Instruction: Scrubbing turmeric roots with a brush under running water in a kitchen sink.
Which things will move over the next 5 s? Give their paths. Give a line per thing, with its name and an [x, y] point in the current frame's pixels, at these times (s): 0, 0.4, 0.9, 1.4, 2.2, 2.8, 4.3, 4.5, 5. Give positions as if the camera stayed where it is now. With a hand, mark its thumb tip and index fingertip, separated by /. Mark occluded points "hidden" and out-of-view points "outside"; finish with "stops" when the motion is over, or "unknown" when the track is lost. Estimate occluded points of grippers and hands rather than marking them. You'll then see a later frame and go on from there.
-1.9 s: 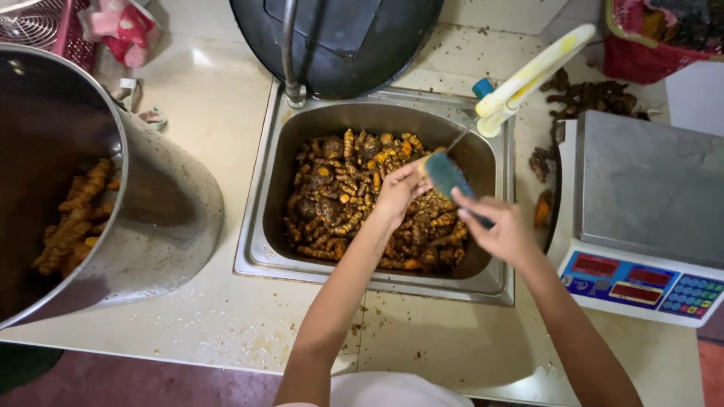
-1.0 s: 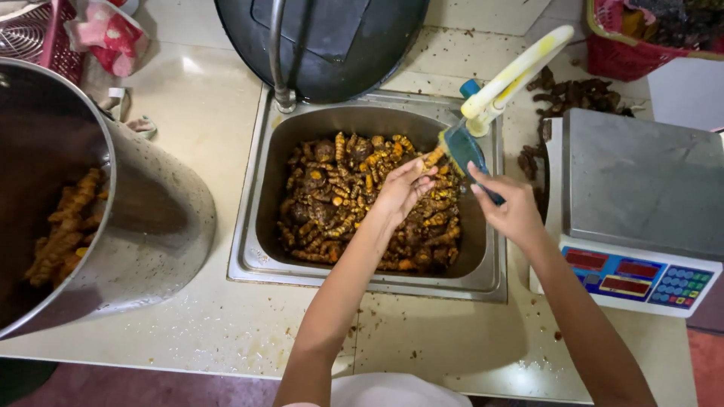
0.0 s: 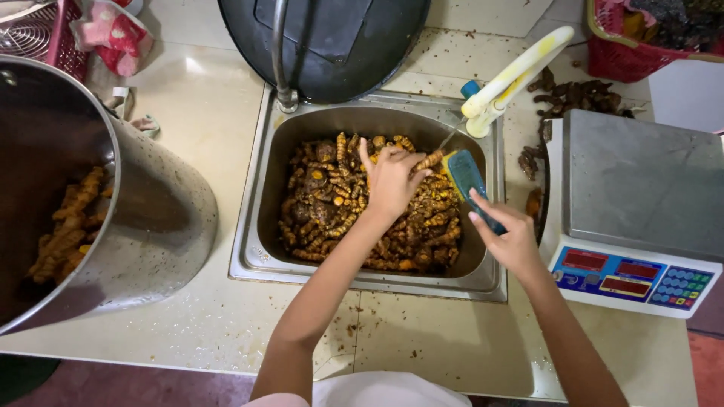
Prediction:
teal scrub brush with yellow bristles: [469, 185] [446, 202] [456, 180] [447, 156] [461, 154] [449, 183] [463, 158] [454, 151] [447, 151]
slender ridged turmeric root: [430, 161] [425, 162] [436, 144] [430, 161] [443, 160] [439, 144] [442, 152] [435, 145] hidden
left hand: [427, 173]/[424, 157] [432, 167]/[428, 159] [439, 159]/[432, 142] [434, 165]/[428, 154] [447, 166]/[443, 154] [434, 153]/[433, 141] [435, 157]/[435, 146] [436, 158]/[433, 148] [433, 151]/[432, 139]
right hand: [469, 218]/[468, 197] [443, 232]/[444, 210] [451, 213]/[454, 192] [448, 185]/[449, 163] [460, 186]/[466, 163] [443, 215]/[451, 193] [456, 188]/[466, 165] [449, 178]/[458, 154] [437, 185]/[443, 159]

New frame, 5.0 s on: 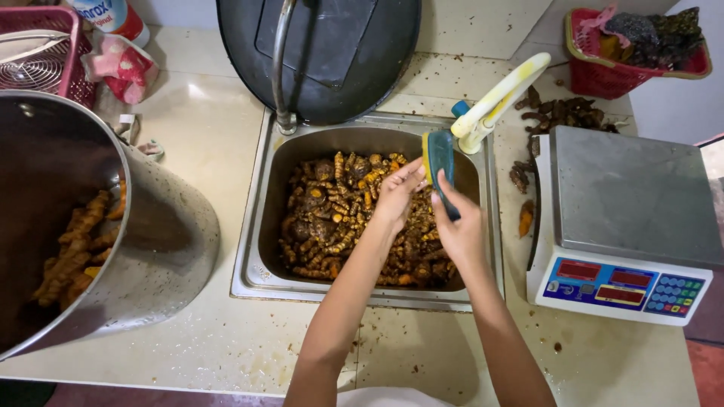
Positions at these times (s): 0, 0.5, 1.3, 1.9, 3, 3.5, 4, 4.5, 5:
teal scrub brush with yellow bristles: [441, 167] [430, 164] [453, 169] [454, 193] [456, 197] [446, 183] [459, 196] [460, 180] [470, 173]
slender ridged turmeric root: hidden hidden [437, 165] [446, 153] [454, 154] [430, 163] [426, 150] [442, 159] [452, 169]
left hand: [428, 167]/[426, 156] [429, 178]/[434, 164] [437, 181]/[436, 165] [431, 173]/[438, 151] [447, 171]/[454, 156] [433, 172]/[433, 160] [419, 159]/[419, 144] [448, 172]/[439, 157] [451, 185]/[452, 163]
right hand: [432, 200]/[438, 175] [421, 203]/[419, 188] [449, 201]/[458, 176] [456, 213]/[453, 187] [458, 216]/[455, 192] [444, 211]/[450, 186] [448, 227]/[461, 204] [454, 211]/[462, 188] [463, 202]/[472, 178]

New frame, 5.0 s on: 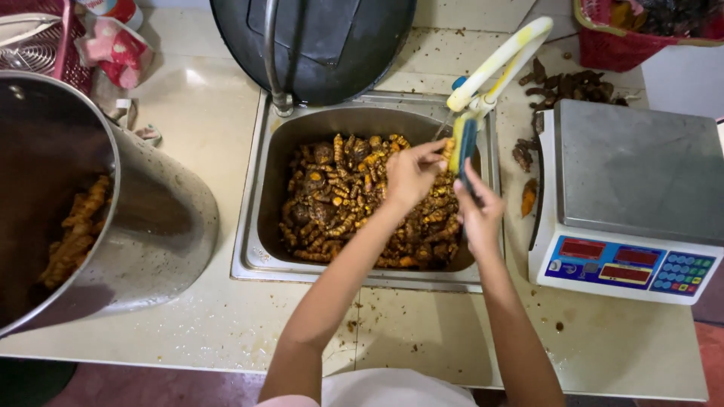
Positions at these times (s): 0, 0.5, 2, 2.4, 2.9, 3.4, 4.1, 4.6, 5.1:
teal scrub brush with yellow bristles: [465, 154] [455, 156] [441, 153] [460, 158] [452, 181] [440, 174] [434, 151] [452, 162] [453, 138]
slender ridged turmeric root: [448, 151] [438, 148] [425, 124] [449, 138] [451, 142] [436, 134] [422, 157] [429, 133] [436, 150]
left hand: [448, 168]/[448, 145] [438, 157]/[443, 135] [427, 136]/[423, 118] [445, 149]/[454, 129] [442, 156]/[456, 133] [435, 146]/[438, 125] [426, 168]/[425, 145] [428, 141]/[419, 123] [442, 164]/[442, 149]
right hand: [458, 184]/[467, 159] [446, 190]/[456, 164] [445, 191]/[447, 152] [456, 187]/[465, 157] [454, 195]/[457, 172] [439, 184]/[445, 162] [437, 181]/[446, 148] [454, 196]/[462, 167] [451, 176]/[460, 144]

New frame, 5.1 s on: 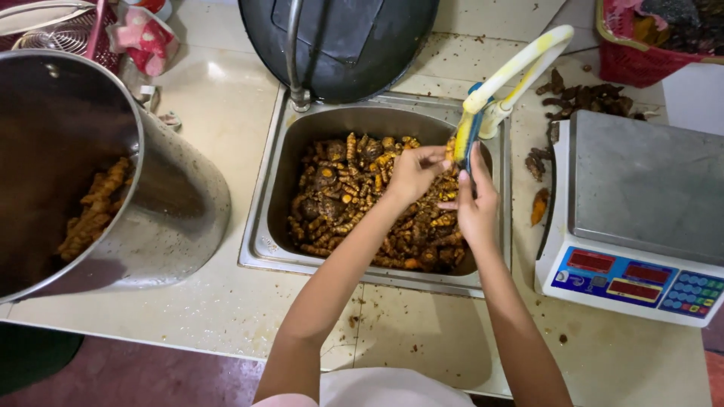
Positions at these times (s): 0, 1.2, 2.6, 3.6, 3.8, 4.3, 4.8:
teal scrub brush with yellow bristles: [468, 138] [469, 133] [478, 159] [469, 151] [452, 157] [477, 131] [440, 132]
slender ridged turmeric root: [450, 150] [452, 143] [458, 145] [445, 145] [433, 139] [432, 135] [413, 142]
left hand: [455, 165]/[456, 149] [457, 158]/[453, 143] [443, 145]/[444, 144] [430, 143]/[430, 143] [426, 142]/[427, 139] [438, 137]/[437, 135] [422, 136]/[427, 146]
right hand: [463, 176]/[475, 144] [457, 187]/[466, 158] [474, 199]/[473, 170] [469, 195]/[464, 162] [458, 203]/[445, 169] [476, 170]/[485, 142] [434, 165]/[439, 134]

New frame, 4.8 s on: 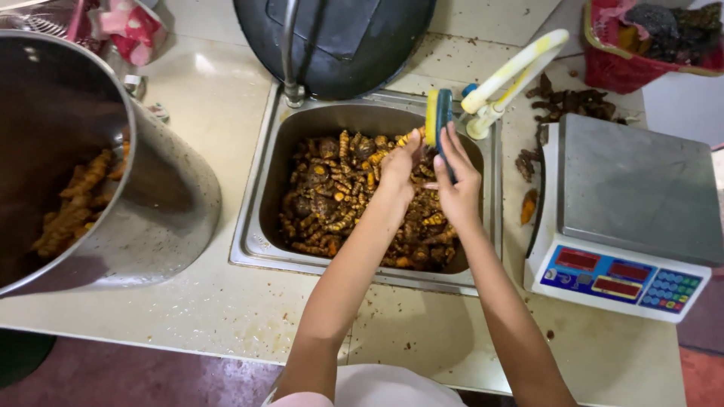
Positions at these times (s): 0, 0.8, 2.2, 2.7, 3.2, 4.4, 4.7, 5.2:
teal scrub brush with yellow bristles: [439, 127] [444, 149] [425, 212] [469, 137] [424, 155] [437, 214] [434, 212] [430, 210]
slender ridged turmeric root: [408, 138] [415, 117] [434, 136] [439, 142] [375, 207] [86, 235] [95, 223] hidden
left hand: [418, 132]/[421, 143] [429, 122]/[417, 123] [436, 136]/[435, 126] [439, 138]/[437, 137] [375, 214]/[373, 201] [113, 238]/[104, 237] [103, 231]/[105, 216] [87, 219]/[76, 218]
right hand: [432, 160]/[438, 129] [454, 158]/[448, 136] [427, 216]/[426, 200] [462, 163]/[463, 149] [418, 175]/[440, 146] [432, 236]/[446, 208] [429, 235]/[444, 206] [428, 232]/[440, 207]

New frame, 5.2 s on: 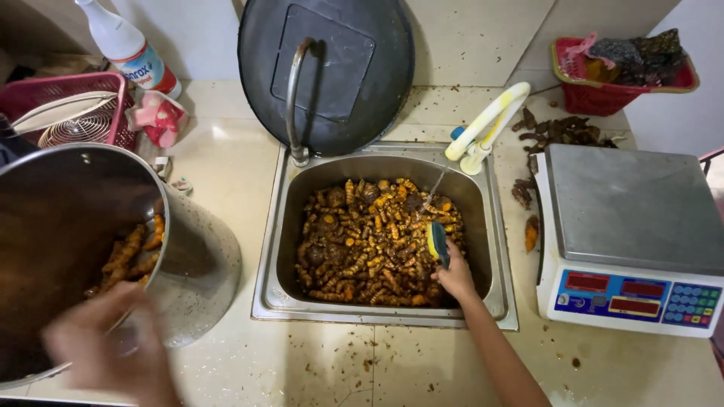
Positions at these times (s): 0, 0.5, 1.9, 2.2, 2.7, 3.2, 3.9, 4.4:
teal scrub brush with yellow bristles: [438, 244] [446, 231] [428, 224] [441, 221] [453, 220] [434, 228] [435, 227] [437, 214]
plump orange turmeric root: hidden hidden hidden [436, 187] [429, 191] [422, 216] stops
left hand: [134, 289]/[126, 290] [400, 271]/[395, 247] [407, 200]/[390, 204] [436, 190]/[439, 182] [426, 181]/[436, 180] [423, 213]/[421, 211] [418, 203]/[422, 204] [428, 202]/[429, 204]
right hand: [438, 266]/[447, 240] [441, 249]/[450, 243] [430, 243]/[435, 232] [440, 237]/[448, 225] [448, 238]/[454, 226] [430, 250]/[438, 224] [434, 246]/[437, 224] [438, 233]/[439, 214]

